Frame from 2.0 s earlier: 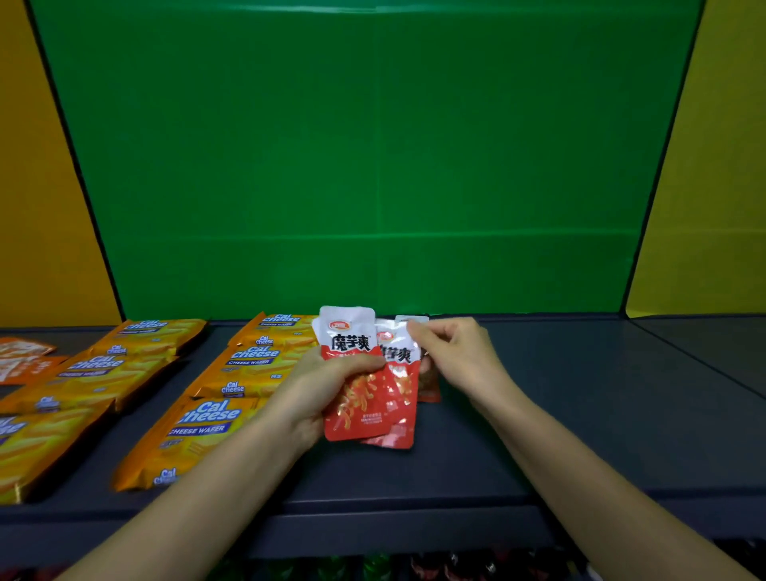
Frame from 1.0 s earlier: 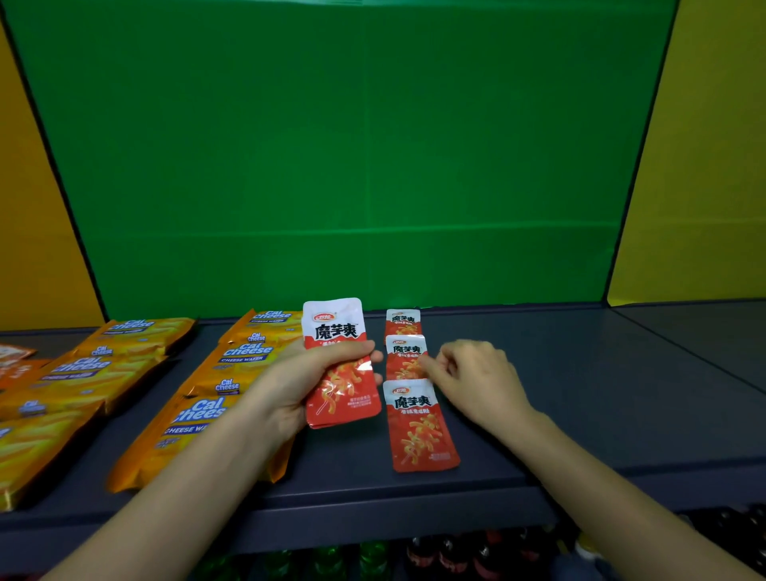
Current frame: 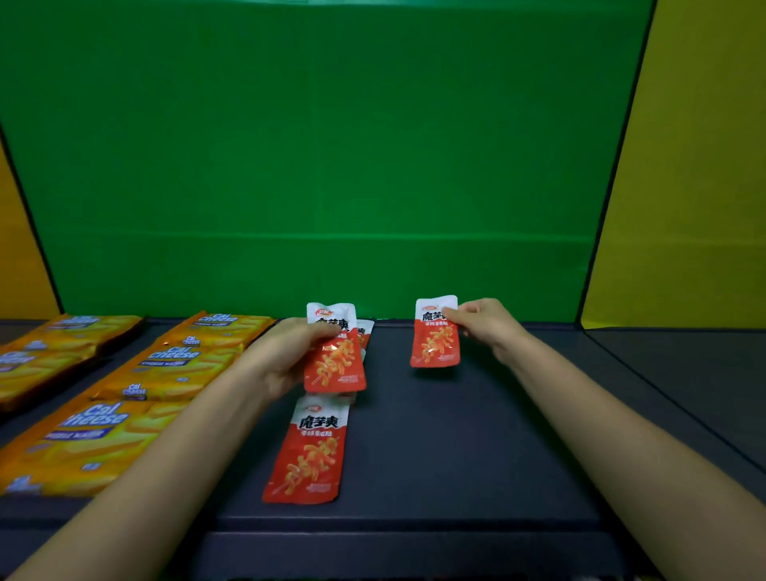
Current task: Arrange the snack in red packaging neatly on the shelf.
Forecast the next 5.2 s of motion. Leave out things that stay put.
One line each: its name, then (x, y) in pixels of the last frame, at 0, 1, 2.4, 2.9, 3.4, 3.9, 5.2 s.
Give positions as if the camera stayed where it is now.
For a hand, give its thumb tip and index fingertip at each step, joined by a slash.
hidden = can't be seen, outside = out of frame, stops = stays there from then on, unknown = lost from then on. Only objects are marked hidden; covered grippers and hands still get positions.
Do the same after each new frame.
red snack packet: (334, 349) (416, 372) (463, 391) (455, 408) hidden hidden hidden
left hand: (346, 331)/(348, 337) (410, 359)/(407, 359) (446, 353)/(418, 351) (148, 487)/(122, 500) unknown
right hand: (440, 309)/(449, 325) (440, 318)/(456, 332) (519, 400)/(518, 410) (324, 426)/(315, 424) outside outside outside

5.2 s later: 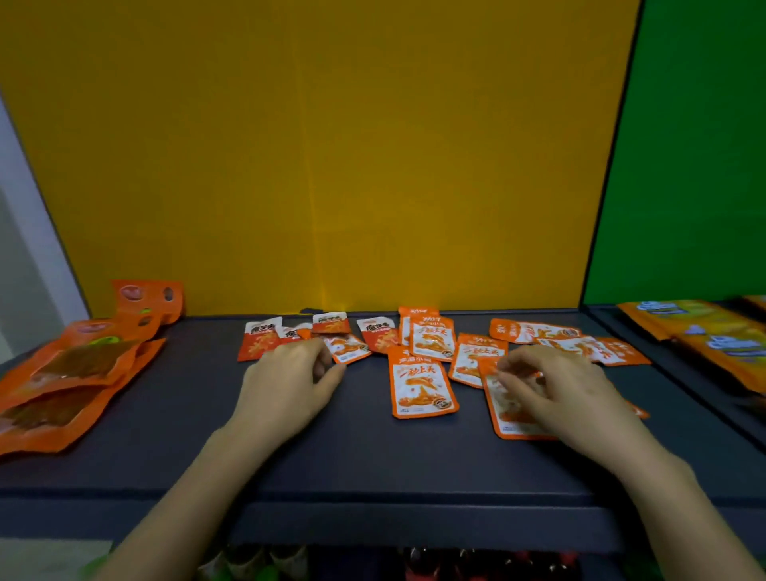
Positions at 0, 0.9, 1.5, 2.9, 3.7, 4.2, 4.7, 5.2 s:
red snack packet: (379, 334) (372, 332) (368, 312) (372, 311) (553, 317) outside hidden outside
red snack packet: (294, 334) (294, 334) (294, 334) (322, 327) (401, 275) outside outside outside
red snack packet: (330, 323) (333, 315) (251, 340) (302, 338) (371, 298) outside outside outside
left hand: (345, 356)/(333, 358) (352, 320)/(316, 309) (268, 338)/(250, 341) (321, 337)/(288, 325) (399, 283)/(400, 268) outside outside outside
right hand: (495, 372)/(489, 367) (356, 334)/(387, 325) (359, 309)/(381, 292) (361, 307)/(374, 298) (549, 302)/(539, 298) outside unknown

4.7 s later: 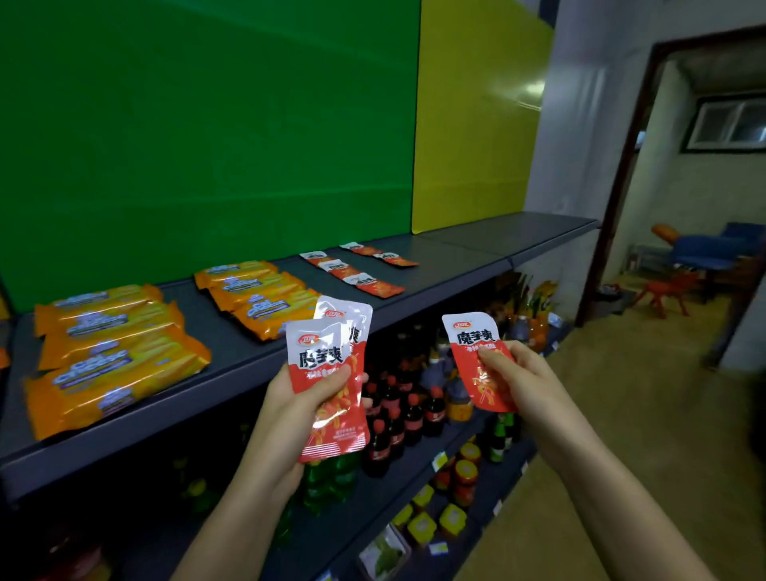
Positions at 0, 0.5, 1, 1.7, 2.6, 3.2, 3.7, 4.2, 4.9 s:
red snack packet: (481, 361) (477, 282) (434, 261) (424, 268) stops
red snack packet: (352, 347) (427, 250) (408, 236) (423, 237) (444, 209) (415, 240) (402, 241) (428, 225) (428, 225)
red snack packet: (327, 389) (432, 259) (431, 239) (451, 240) (462, 208) (423, 207) (424, 212) (439, 213) (445, 233)
left hand: (351, 367)/(347, 347) (427, 264)/(420, 252) (410, 247)/(398, 238) (425, 248)/(414, 243) (441, 216)/(435, 216) (404, 212)/(401, 217) (400, 218)/(404, 223) (416, 222)/(419, 223) (411, 228)/(416, 229)
right hand: (477, 346)/(468, 349) (476, 278)/(474, 280) (430, 258)/(436, 260) (425, 255)/(427, 263) (437, 205)/(442, 211) (411, 234)/(422, 236) (400, 233)/(406, 238) (410, 205)/(411, 223) (422, 237)/(436, 240)

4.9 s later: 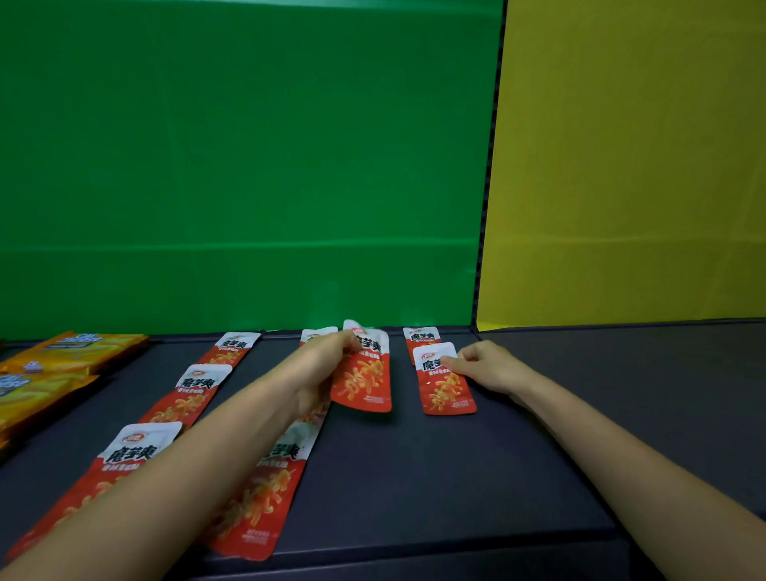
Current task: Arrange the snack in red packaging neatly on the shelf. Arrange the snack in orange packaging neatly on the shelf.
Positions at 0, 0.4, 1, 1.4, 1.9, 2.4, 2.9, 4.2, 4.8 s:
red snack packet: (363, 368) (421, 413) (458, 459) stops
left hand: (362, 346)/(365, 353) (416, 394)/(421, 399) (458, 435)/(444, 426) (459, 434)/(423, 399) (174, 423)/(166, 420) unknown
right hand: (438, 357)/(465, 375) (434, 359)/(464, 374) (465, 340)/(483, 370) (460, 338)/(474, 367) (352, 371)/(341, 364) outside unknown

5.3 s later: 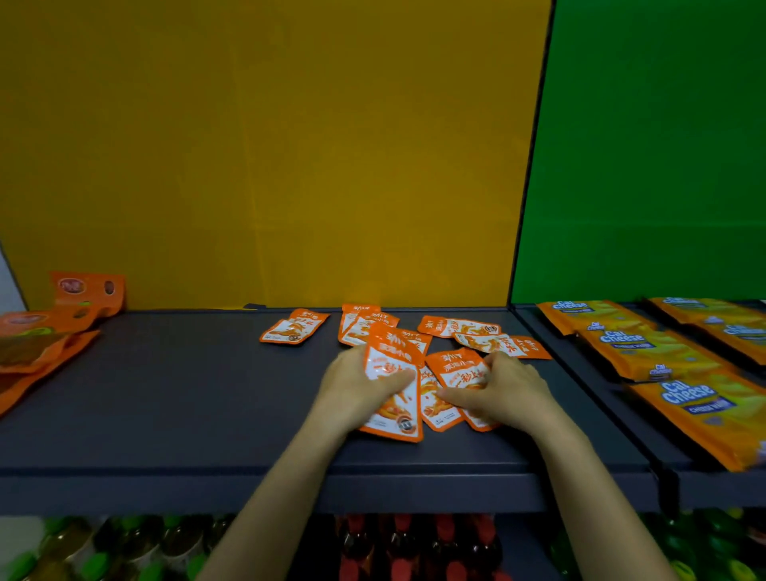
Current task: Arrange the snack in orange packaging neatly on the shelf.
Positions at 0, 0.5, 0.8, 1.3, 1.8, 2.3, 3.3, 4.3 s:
orange snack packet: (393, 389) (417, 391) (404, 378) (372, 331) (409, 344) (400, 336) (564, 444) outside
orange snack packet: (438, 401) (404, 369) (384, 351) (353, 322) hidden hidden (551, 399) outside
orange snack packet: (468, 386) (466, 388) (456, 383) (513, 328) (516, 344) (524, 336) (718, 438) hidden
orange snack packet: (410, 343) (410, 343) (410, 343) (410, 343) (433, 330) (427, 319) (619, 463) outside
orange snack packet: (487, 344) (487, 344) (487, 344) (487, 344) (487, 344) (477, 328) hidden hidden
left hand: (414, 370)/(401, 366) (432, 378)/(389, 351) (428, 374)/(396, 350) (386, 323)/(384, 319) (428, 337)/(404, 331) (419, 339)/(409, 327) (608, 435)/(614, 420) outside
right hand: (434, 386)/(480, 369) (435, 380)/(466, 359) (429, 370)/(452, 356) (488, 319)/(501, 309) (493, 336)/(520, 326) (500, 328)/(519, 313) (660, 400)/(672, 366) unknown

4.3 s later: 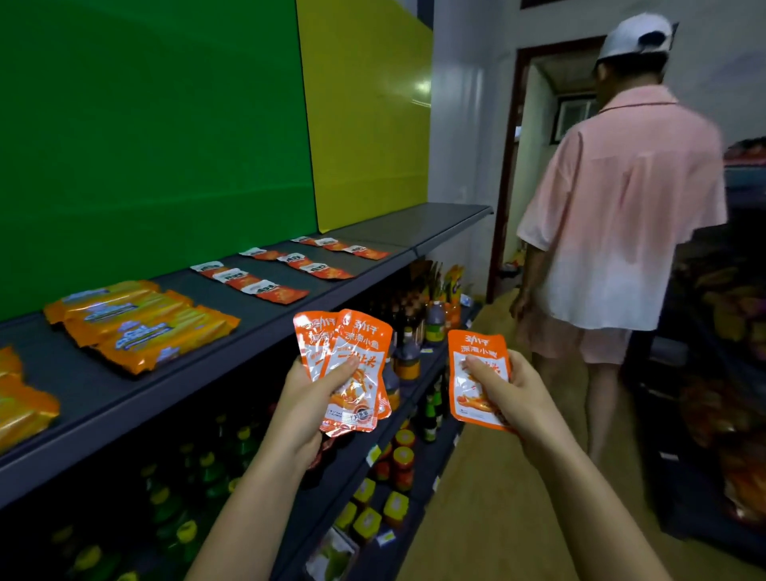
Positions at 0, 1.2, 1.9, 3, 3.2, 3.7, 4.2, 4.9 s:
orange snack packet: (356, 371) (463, 203) (438, 180) (424, 179) (425, 182) (412, 200) (404, 210) (431, 193)
orange snack packet: (318, 359) (398, 231) (366, 205) (363, 207) (369, 208) (360, 204) (368, 215) (382, 217)
orange snack packet: (481, 380) (471, 222) (408, 209) (405, 195) stops
orange snack packet: (382, 389) (433, 236) (399, 210) (392, 210) (397, 211) (382, 196) (386, 205) (387, 210)
left hand: (358, 357)/(349, 343) (415, 228)/(405, 227) (376, 204)/(371, 203) (374, 204)/(367, 207) (377, 205)/(375, 207) (356, 194)/(361, 197) (364, 205)/(368, 209) (368, 210)/(374, 213)
right hand: (465, 354)/(473, 350) (448, 227)/(446, 229) (379, 222)/(379, 223) (360, 189)/(363, 208) (369, 202)/(366, 207) (365, 223)/(367, 222) (363, 228)/(357, 228) (379, 207)/(388, 211)

